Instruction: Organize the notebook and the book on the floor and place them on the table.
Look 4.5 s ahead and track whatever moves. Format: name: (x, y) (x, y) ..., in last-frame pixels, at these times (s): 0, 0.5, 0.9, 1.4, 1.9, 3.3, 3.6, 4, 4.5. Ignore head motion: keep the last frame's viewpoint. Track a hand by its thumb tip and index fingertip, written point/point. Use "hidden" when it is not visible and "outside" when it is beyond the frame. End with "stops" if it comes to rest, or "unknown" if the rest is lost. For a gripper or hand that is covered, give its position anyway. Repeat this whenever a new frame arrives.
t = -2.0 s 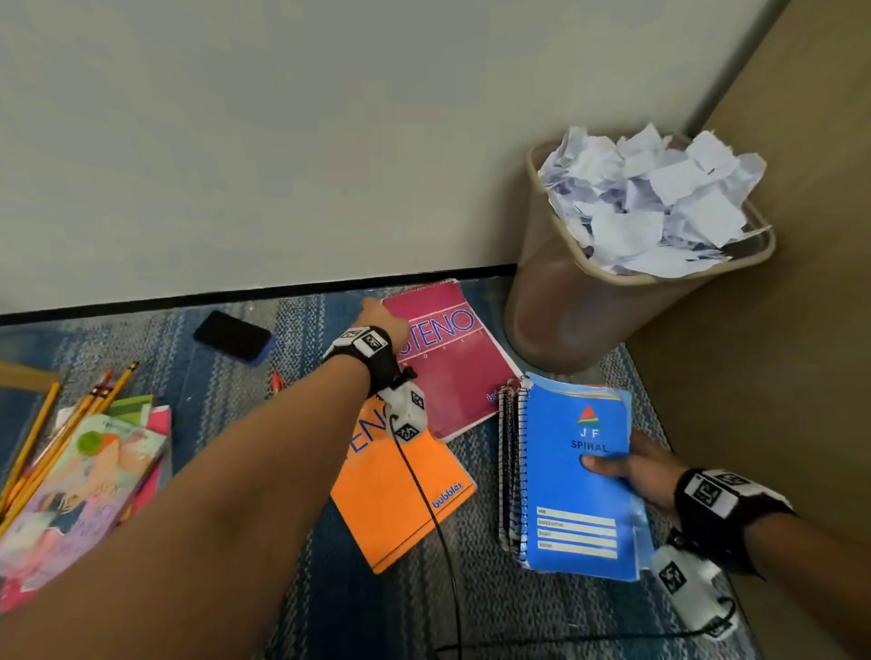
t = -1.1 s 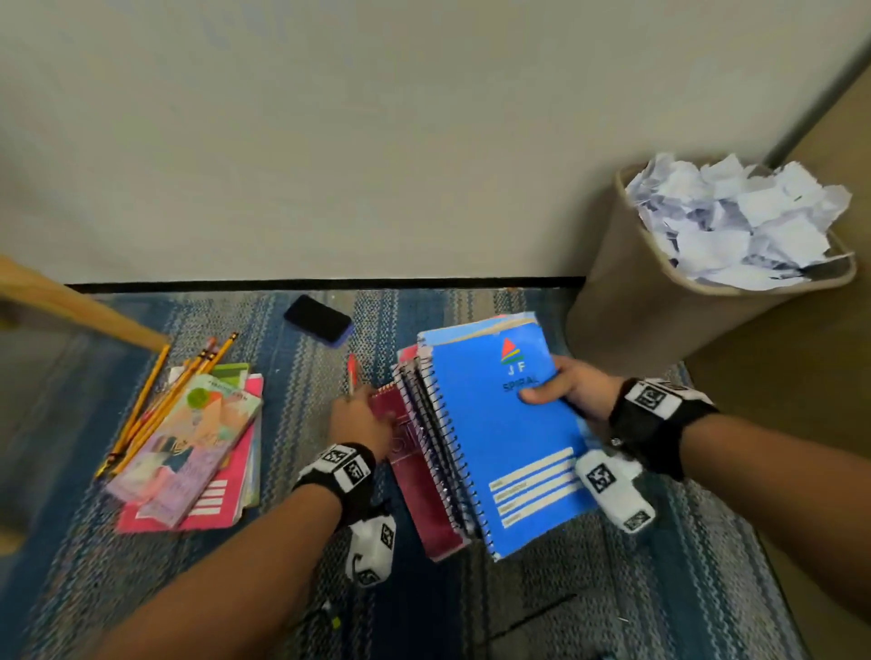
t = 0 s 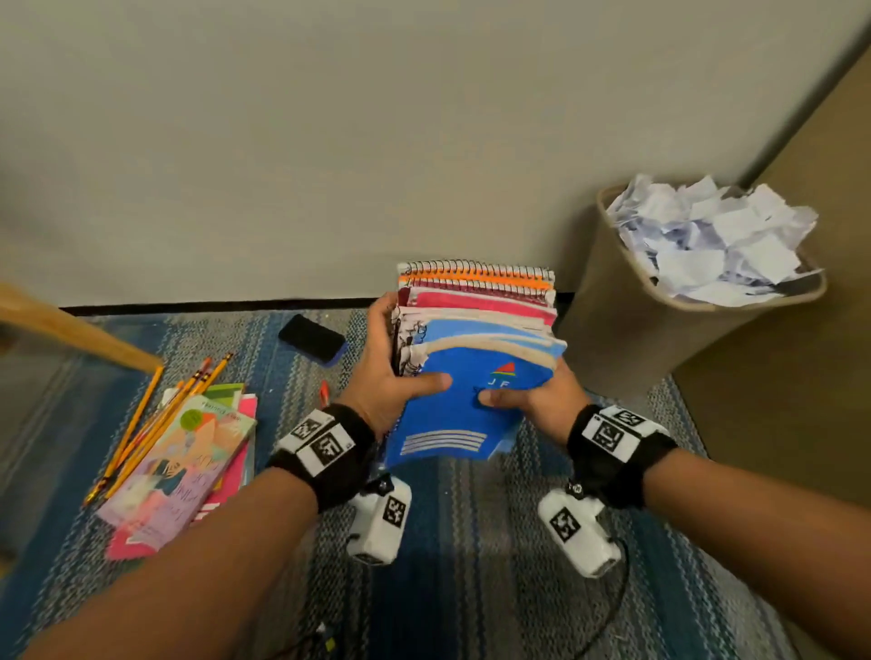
stack of spiral notebooks with blue cover: (465, 385) (453, 399) (461, 409) (446, 329) (227, 372) outside outside outside outside
maroon steno pad: (476, 293) (454, 314) (466, 342) (440, 164) (139, 138) outside outside outside outside
orange steno pad: (479, 279) (455, 294) hidden hidden hidden hidden hidden hidden hidden
left hand: (448, 381)/(409, 310) (418, 393)/(411, 312) (421, 401)/(396, 321) (321, 125)/(320, 147) outside outside outside unknown
right hand: (480, 402)/(490, 356) (477, 407)/(480, 340) (475, 406)/(491, 360) (405, 165)/(445, 217) outside/(113, 176) outside outside outside (261, 283)/(260, 303)

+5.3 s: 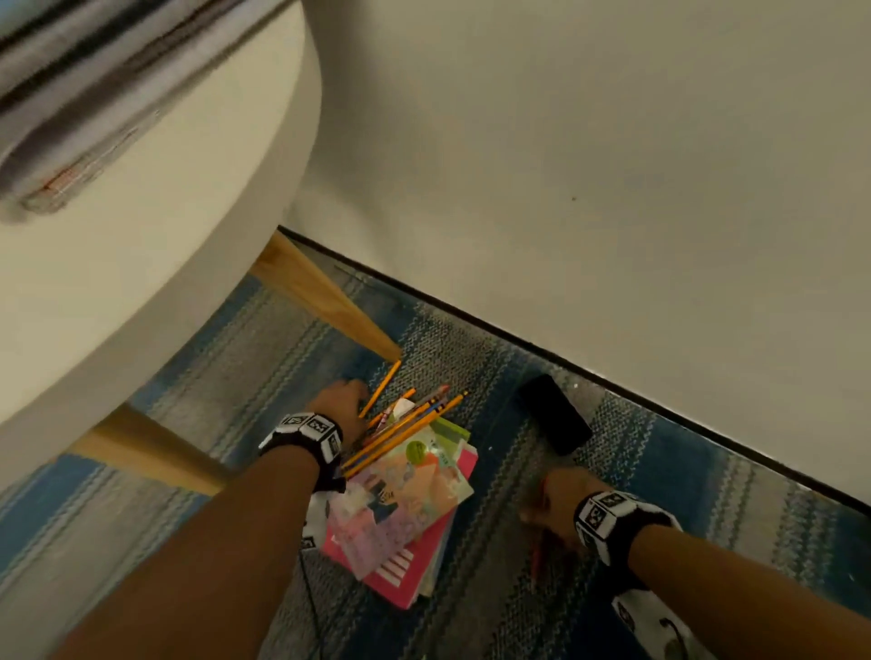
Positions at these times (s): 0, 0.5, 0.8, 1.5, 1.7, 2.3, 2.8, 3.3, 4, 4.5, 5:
bunch of yellow pencils: (397, 425) (400, 420) (438, 397) (465, 327) (478, 332) (490, 355) (484, 345) outside hidden hidden hidden
red pen: (538, 538) (511, 398) (549, 394) (537, 374) (532, 378) (514, 391) (552, 420) (481, 10) outside hidden outside
blue and black board eraser: (554, 414) (554, 414) (540, 400) (521, 394) (520, 355) (549, 340) (541, 338) hidden hidden hidden hidden
left hand: (366, 417)/(365, 396) (391, 382)/(385, 390) (446, 415)/(426, 414) (480, 337)/(465, 343) (505, 316)/(508, 343) (519, 347)/(529, 346) (523, 343)/(530, 358) outside unknown
right hand: (517, 513)/(555, 513) (513, 415)/(518, 423) (532, 436)/(562, 376) (504, 407)/(527, 379) (498, 374)/(511, 344) (529, 328)/(523, 336) (523, 317)/(508, 319) outside unknown

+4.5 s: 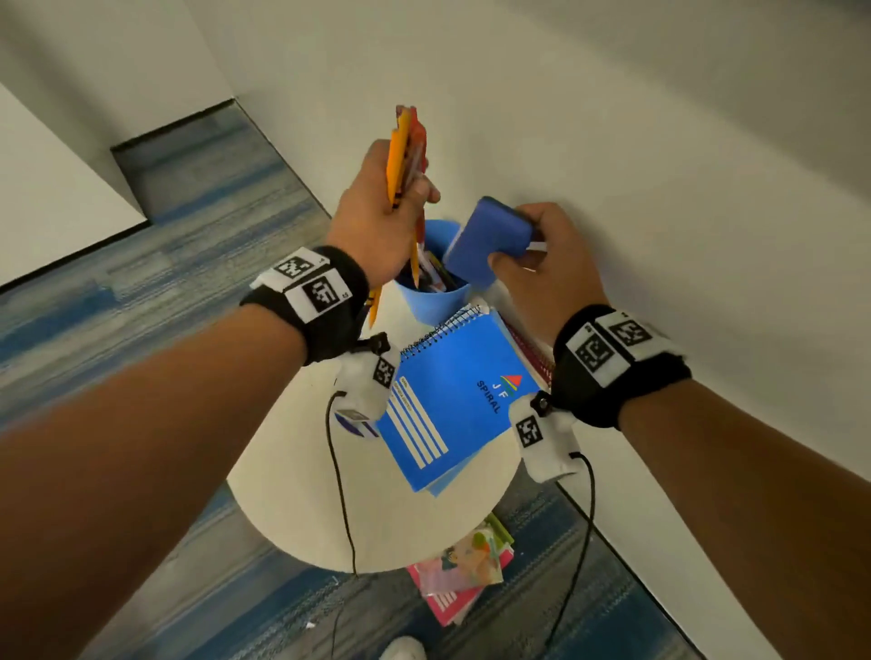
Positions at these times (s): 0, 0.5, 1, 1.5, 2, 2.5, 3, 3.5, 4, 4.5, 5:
bunch of yellow pencils: (396, 177) (430, 170) (424, 160) (410, 232) (397, 258) stops
red pen: (419, 177) (455, 155) (448, 162) (430, 240) (426, 233) stops
blue and black board eraser: (487, 242) (452, 249) (450, 257) (453, 249) (447, 248) (455, 250) (462, 252) stops
pastel pink illustrated book: (460, 565) (460, 565) (460, 565) (460, 565) (460, 565) (460, 565) (460, 565) (460, 565) (484, 525) (557, 588) (604, 642)
green and orange Tennis book: (498, 531) (498, 531) (498, 531) (498, 531) (498, 531) (498, 531) (498, 531) (498, 531) (498, 531) (508, 571) (556, 594)
left hand: (417, 179)/(419, 151) (442, 183)/(444, 165) (446, 172)/(446, 154) (428, 244)/(427, 216) (431, 198)/(421, 193) (512, 257)/(516, 254) (603, 590)/(610, 576) (465, 571)/(460, 546) (473, 521)/(475, 495) (505, 546)/(498, 510) (529, 525)/(534, 512)
right hand: (499, 252)/(511, 221) (464, 255)/(461, 230) (454, 268)/(451, 243) (452, 272)/(464, 225) (445, 273)/(463, 205) (513, 307)/(537, 270) (608, 562)/(624, 531) (510, 584)/(512, 563) (497, 540)/(516, 505) (576, 583)/(573, 563) (643, 625)/(643, 627)

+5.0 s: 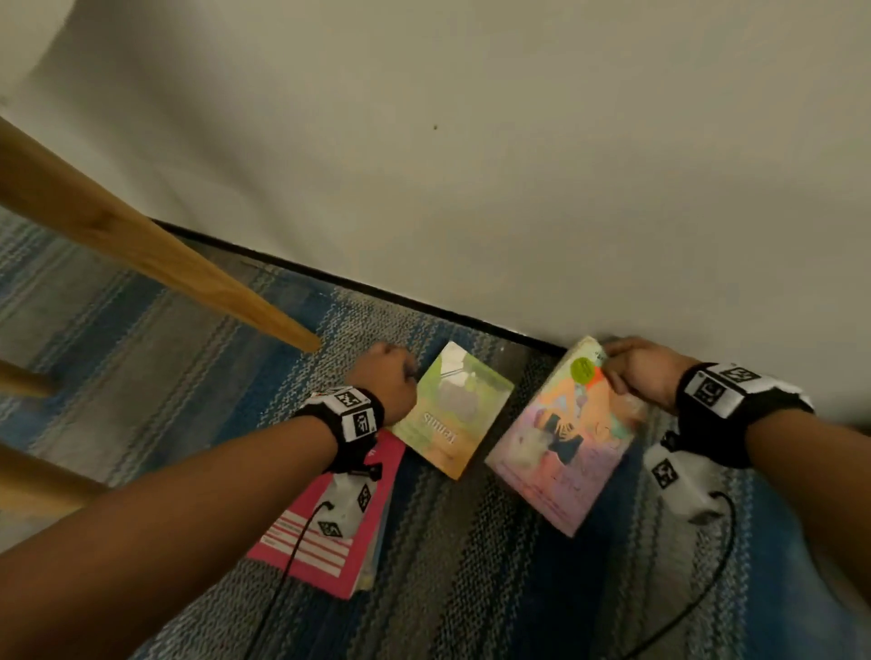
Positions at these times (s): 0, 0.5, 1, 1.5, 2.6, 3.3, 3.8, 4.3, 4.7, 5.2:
pink spiral notebook: (331, 510) (329, 505) (371, 415) (459, 311) hidden hidden outside stops
pastel pink illustrated book: (569, 435) (464, 424) (493, 451) (518, 524) (518, 524) (518, 524) (527, 518) (492, 459) (525, 438) (497, 481)
green and orange Tennis book: (453, 408) (432, 479) (432, 479) (432, 479) (432, 479) (432, 479) (432, 479) (432, 479) (452, 447) (448, 429)
left hand: (411, 377)/(413, 361) (321, 434)/(313, 405) (349, 321)/(366, 305) (395, 225)/(368, 197) unknown
right hand: (613, 387)/(613, 386) (487, 422)/(466, 355) (479, 446)/(487, 382) (522, 295)/(508, 240) (228, 73)/(192, 42) (407, 322)/(403, 322) (473, 414)/(470, 392) (497, 464)/(521, 407) (543, 413)/(539, 403) (535, 454)/(534, 440)

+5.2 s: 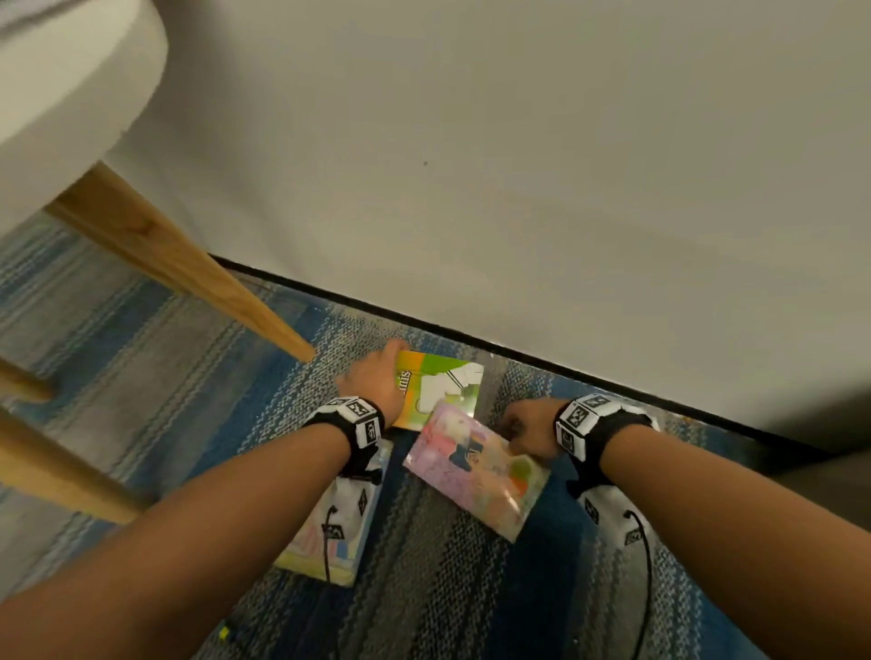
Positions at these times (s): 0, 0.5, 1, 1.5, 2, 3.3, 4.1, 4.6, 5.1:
pastel pink illustrated book: (476, 468) (467, 487) (467, 487) (447, 432) (468, 398) (475, 327) (386, 85) hidden hidden
green and orange Tennis book: (435, 389) (453, 337) (491, 447) (461, 493) (430, 453) (471, 376) (386, 166) hidden hidden
light blue Queen paperback: (333, 524) (333, 524) (334, 511) (334, 514) (436, 521) (470, 319) hidden hidden hidden
left hand: (407, 383)/(408, 354) (409, 339)/(440, 296) (363, 457)/(376, 395) (346, 476)/(341, 435) (379, 383)/(384, 399) (445, 376)/(432, 341) (416, 389)/(411, 286) unknown
right hand: (511, 451)/(511, 441) (449, 367)/(481, 293) (507, 433)/(507, 423) (481, 501)/(489, 444) (449, 465)/(453, 452) (477, 388)/(484, 350) (497, 392)/(495, 368) outside unknown

